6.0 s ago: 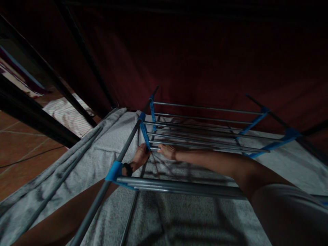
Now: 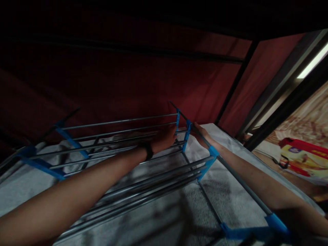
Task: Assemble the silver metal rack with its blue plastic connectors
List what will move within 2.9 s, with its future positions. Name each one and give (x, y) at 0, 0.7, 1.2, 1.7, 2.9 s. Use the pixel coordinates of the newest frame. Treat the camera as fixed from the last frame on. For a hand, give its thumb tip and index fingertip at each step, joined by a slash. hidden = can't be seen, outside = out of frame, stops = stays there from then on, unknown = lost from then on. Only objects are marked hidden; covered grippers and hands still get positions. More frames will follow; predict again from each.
left hand: (176, 137)/(178, 132) (187, 130)/(187, 128) stops

